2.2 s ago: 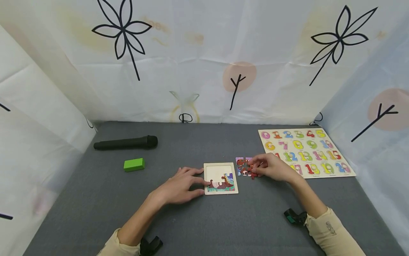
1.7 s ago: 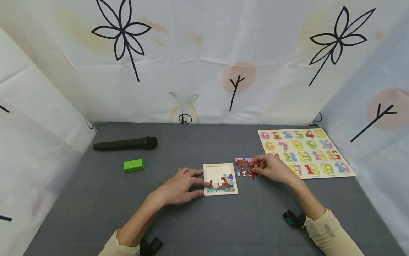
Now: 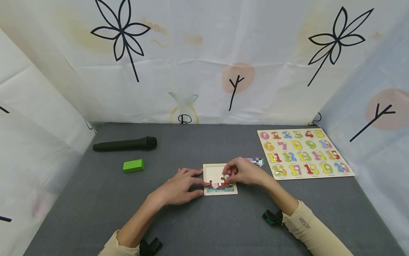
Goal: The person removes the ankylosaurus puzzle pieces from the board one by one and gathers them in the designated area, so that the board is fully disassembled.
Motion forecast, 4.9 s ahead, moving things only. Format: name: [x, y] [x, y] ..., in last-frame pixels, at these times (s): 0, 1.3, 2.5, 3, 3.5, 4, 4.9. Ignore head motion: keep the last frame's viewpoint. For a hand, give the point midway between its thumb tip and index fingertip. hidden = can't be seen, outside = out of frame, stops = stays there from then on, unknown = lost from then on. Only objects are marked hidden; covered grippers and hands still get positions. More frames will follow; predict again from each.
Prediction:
blue and purple edge puzzle piece: [227, 178] [229, 177] [262, 170] [262, 172] hidden hidden [264, 173]
right hand: [224, 180] [227, 178] [259, 169] [261, 172] [257, 172] [248, 175] [221, 178]

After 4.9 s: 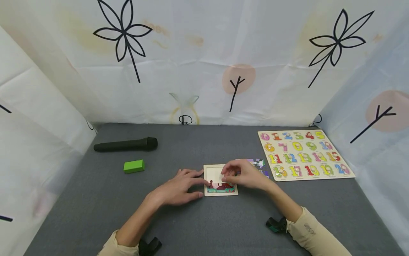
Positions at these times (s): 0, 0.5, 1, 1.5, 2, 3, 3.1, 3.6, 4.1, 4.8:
teal corner puzzle piece with dinosaur foreleg: [212, 189] [212, 189] [211, 188] [211, 187] [214, 184] [243, 182] [245, 182] [244, 186] [244, 187] [244, 190]
left hand: [206, 191] [206, 200] [210, 203] [211, 203] [211, 203] [210, 200] [210, 200] unknown
right hand: [222, 179] [211, 182] [210, 186] [211, 186] [213, 181] [242, 179] [244, 179] [244, 183] [242, 185] [234, 185]

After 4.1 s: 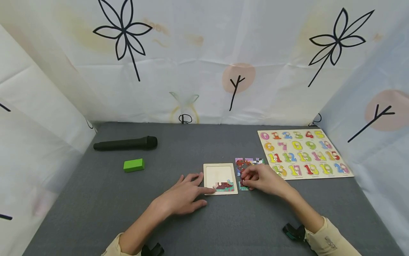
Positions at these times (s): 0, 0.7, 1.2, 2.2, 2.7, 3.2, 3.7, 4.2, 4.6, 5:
brown, pink and teal edge puzzle piece: [220, 187] [220, 187] [219, 187] [219, 187] [219, 187] [219, 187] [219, 187] [220, 187] [222, 185] [233, 181]
right hand: [242, 184] [233, 184] [221, 186] [217, 189] [217, 189] [218, 190] [218, 190] [219, 187] [220, 185] [233, 182]

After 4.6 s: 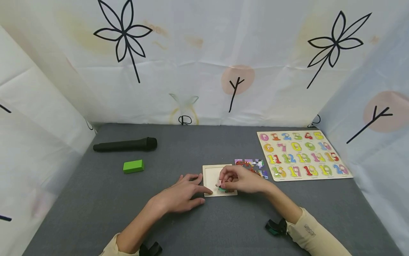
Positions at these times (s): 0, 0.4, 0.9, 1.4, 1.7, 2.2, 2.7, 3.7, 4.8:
brown, pink and teal edge puzzle piece: [221, 186] [232, 182] [248, 183] [254, 186] [255, 186] [255, 187] hidden hidden hidden
right hand: [220, 186] [232, 183] [248, 183] [254, 187] [254, 187] [254, 187] [249, 188] [229, 189] [229, 188]

